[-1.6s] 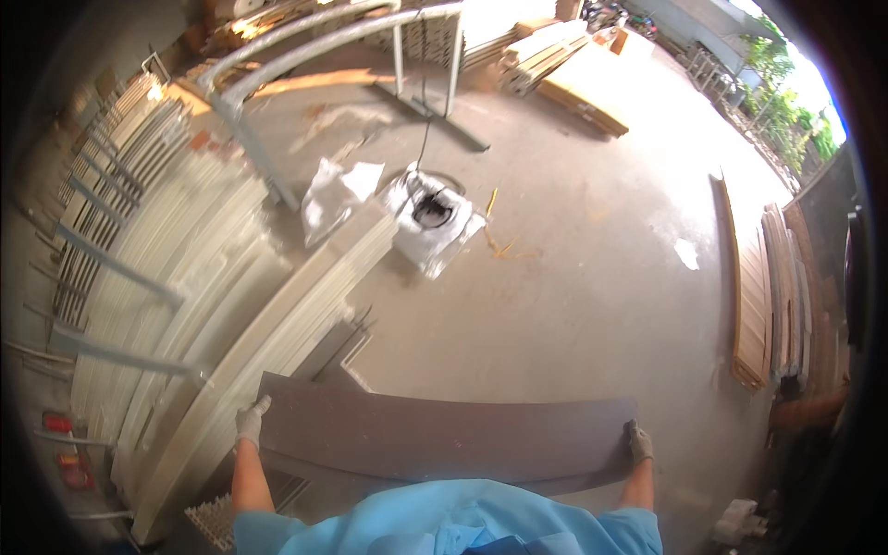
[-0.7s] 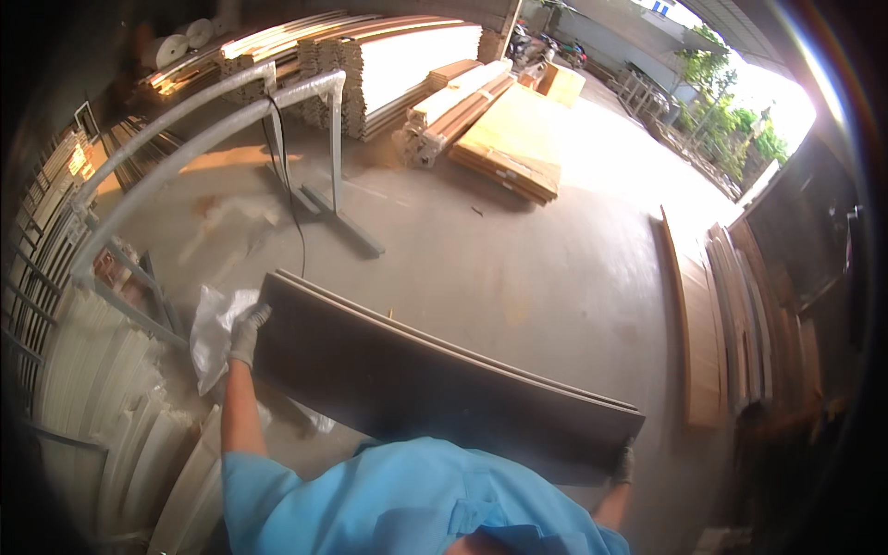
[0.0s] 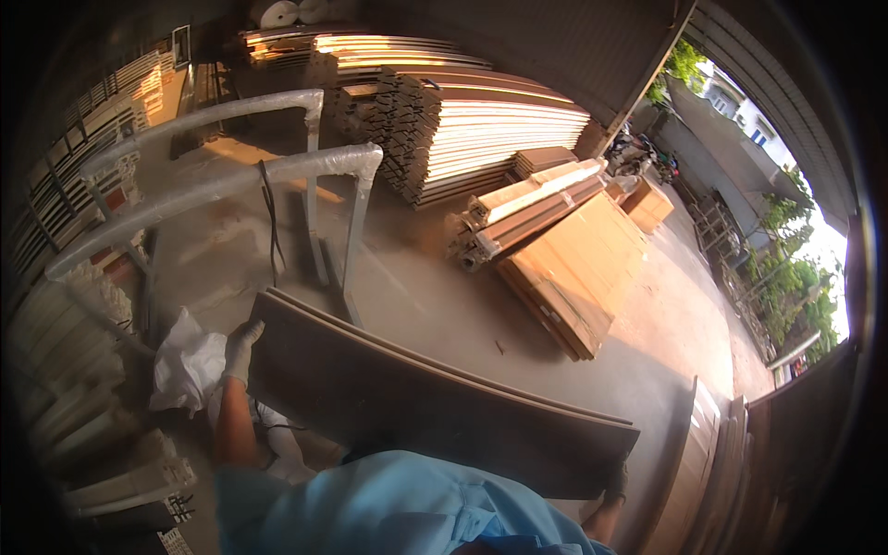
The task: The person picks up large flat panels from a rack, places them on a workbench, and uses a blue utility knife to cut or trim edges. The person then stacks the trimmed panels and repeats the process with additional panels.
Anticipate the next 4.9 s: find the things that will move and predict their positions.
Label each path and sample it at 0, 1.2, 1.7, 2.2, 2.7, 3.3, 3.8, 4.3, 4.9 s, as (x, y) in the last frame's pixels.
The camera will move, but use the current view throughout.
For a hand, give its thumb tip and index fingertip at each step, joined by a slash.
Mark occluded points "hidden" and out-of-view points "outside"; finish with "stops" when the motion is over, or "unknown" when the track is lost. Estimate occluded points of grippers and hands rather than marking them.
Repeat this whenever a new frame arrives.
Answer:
dark brown hollow panels: (427, 409) (384, 137) (322, 118) (311, 112) (314, 114) (305, 120) (306, 115) (321, 131) (321, 131)
left hand: (257, 321)/(263, 324) (316, 400)/(300, 400) (338, 301)/(337, 323) (329, 256)/(331, 279) (327, 172)/(305, 170) (370, 283)/(356, 321) (366, 279)/(355, 311) (442, 328)/(436, 333) (531, 341)/(527, 337)
right hand: (622, 454)/(613, 456) (397, 64)/(394, 66) (296, 68)/(297, 75) (283, 80)/(287, 78) (272, 104)/(269, 103) (304, 80)/(303, 80) (297, 75)/(291, 77) (344, 155)/(347, 160) (327, 185)/(319, 185)

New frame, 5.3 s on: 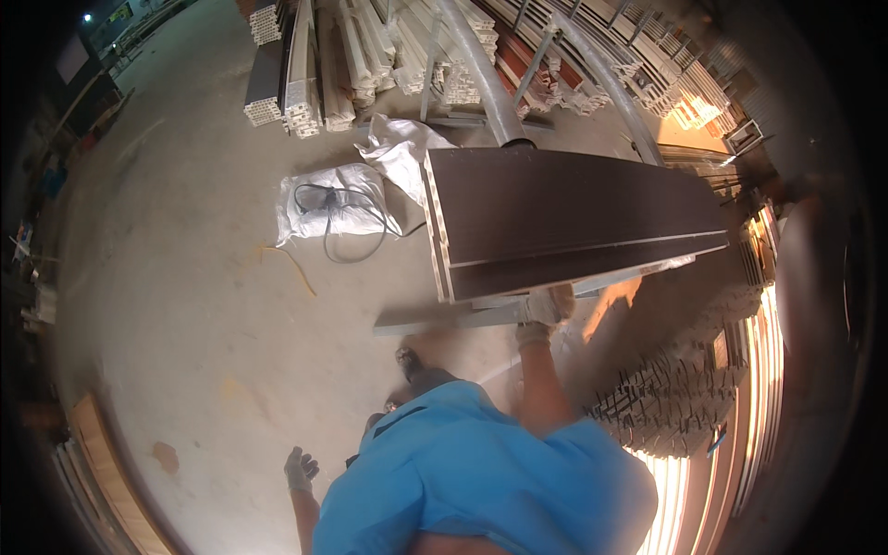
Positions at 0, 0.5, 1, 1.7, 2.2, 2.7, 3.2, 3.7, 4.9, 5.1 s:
left hand: (296, 448)/(300, 449) (279, 422)/(278, 422) (185, 362)/(185, 363) (163, 282)/(166, 286) (139, 193)/(141, 195) (149, 155)/(150, 158) (153, 127)/(153, 129) (185, 66)/(186, 69) (248, 44)/(246, 50) (262, 45)/(263, 48)
right hand: (545, 289)/(545, 287) (464, 333)/(465, 336) (304, 263)/(310, 268) (253, 149)/(258, 156) (232, 172)/(232, 179) (236, 100)/(239, 104) (231, 77)/(231, 81) (240, 59)/(243, 63) (247, 62)/(254, 67) (262, 52)/(271, 55)

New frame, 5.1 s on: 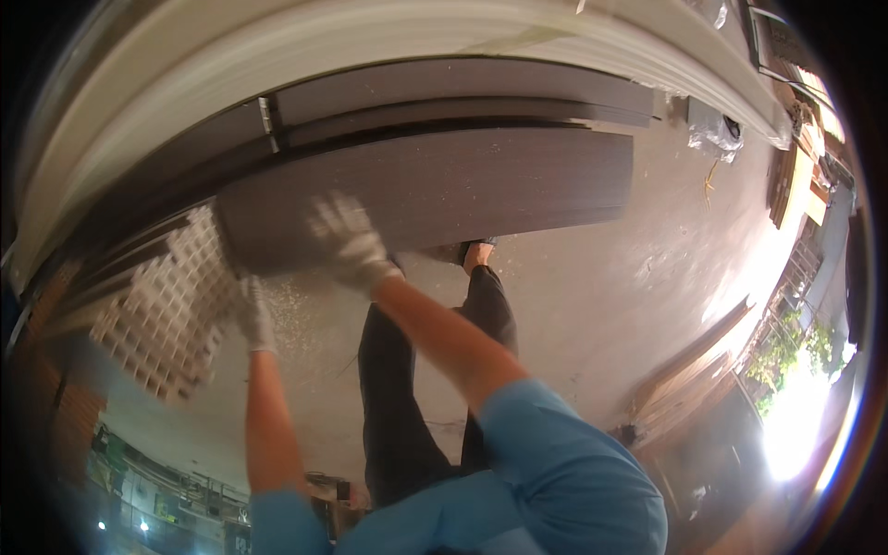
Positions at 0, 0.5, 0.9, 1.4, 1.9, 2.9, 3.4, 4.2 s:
dark brown hollow panels: (430, 191) (451, 196) (451, 200) (439, 203) (493, 283) (632, 355) (707, 320) (787, 230)
left hand: (254, 275)/(237, 270) (234, 238)/(206, 248) (224, 227)/(212, 238) (225, 215)/(201, 218) (224, 244)/(225, 244) (654, 204)/(535, 140) (783, 194)/(733, 144) unknown
right hand: (306, 257)/(308, 213) (675, 235)/(685, 234) (627, 177)/(628, 175) (631, 168)/(625, 169) (675, 289)/(660, 287) (666, 414)/(646, 409) (712, 403)/(697, 389) (758, 333)/(742, 324)

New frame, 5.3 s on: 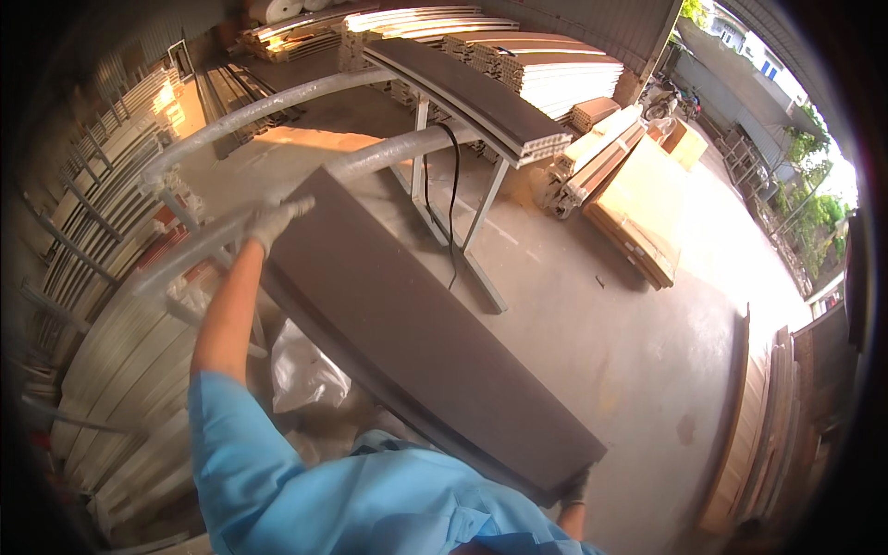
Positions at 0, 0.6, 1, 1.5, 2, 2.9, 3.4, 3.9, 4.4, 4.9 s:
dark brown hollow panels: (423, 347) (377, 237) (356, 202) (330, 163) (324, 147) stops
left hand: (312, 201)/(295, 195) (320, 108)/(300, 107) (295, 160)/(271, 155) (337, 220)/(302, 202) (315, 190)/(298, 179) (442, 239)/(419, 202) (430, 469)/(424, 460) outside outside outside
right hand: (594, 459)/(576, 450) (535, 416)/(514, 409) (513, 389)/(490, 382) (442, 302)/(428, 303) (381, 250)/(379, 250) (448, 325)/(441, 328) (566, 455)/(569, 455) (527, 451)/(529, 453) (448, 546)/(451, 543) outside

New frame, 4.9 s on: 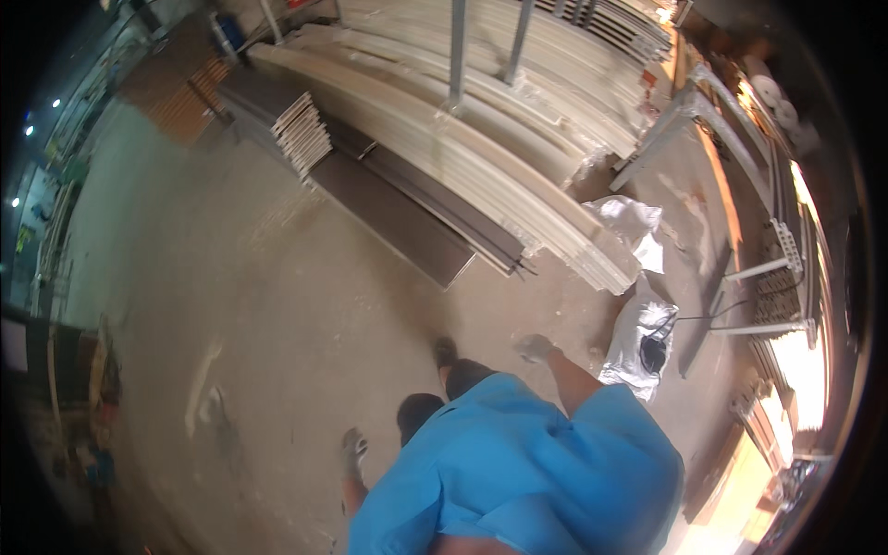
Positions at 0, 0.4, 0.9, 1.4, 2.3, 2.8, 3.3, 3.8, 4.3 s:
dark brown hollow panels: (388, 218) (388, 218) (388, 218) (388, 218) (393, 232) (382, 225) (382, 203) (409, 272) (491, 352)
left hand: (354, 433)/(355, 430) (329, 413)/(332, 414) (324, 273)/(325, 274) (353, 273)/(348, 281) (346, 265)/(339, 275) (328, 212)/(338, 231) (334, 194)/(342, 200) (353, 206)/(363, 209) (483, 266)/(486, 268)
right hand: (510, 350)/(518, 351) (466, 282)/(468, 287) (487, 305)/(485, 312) (459, 285)/(460, 290) (454, 272)/(456, 278) (454, 249)/(459, 261) (457, 227)/(459, 242) (522, 326)/(510, 340) (542, 527)/(522, 523)

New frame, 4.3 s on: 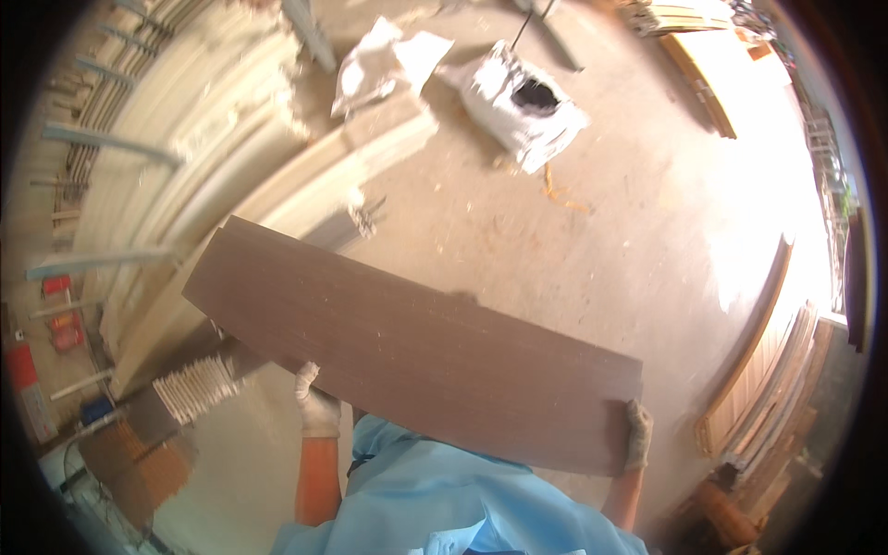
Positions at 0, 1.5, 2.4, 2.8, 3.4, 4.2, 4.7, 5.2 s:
dark brown hollow panels: (416, 350) outside outside outside outside outside stops
left hand: (306, 365)/(313, 350) outside outside outside outside (439, 83)/(435, 82) (589, 62)/(583, 65) outside
right hand: (631, 399)/(615, 406) (525, 108)/(511, 126) outside outside outside (653, 252)/(652, 257) (724, 162)/(720, 165) (720, 145)/(721, 148)

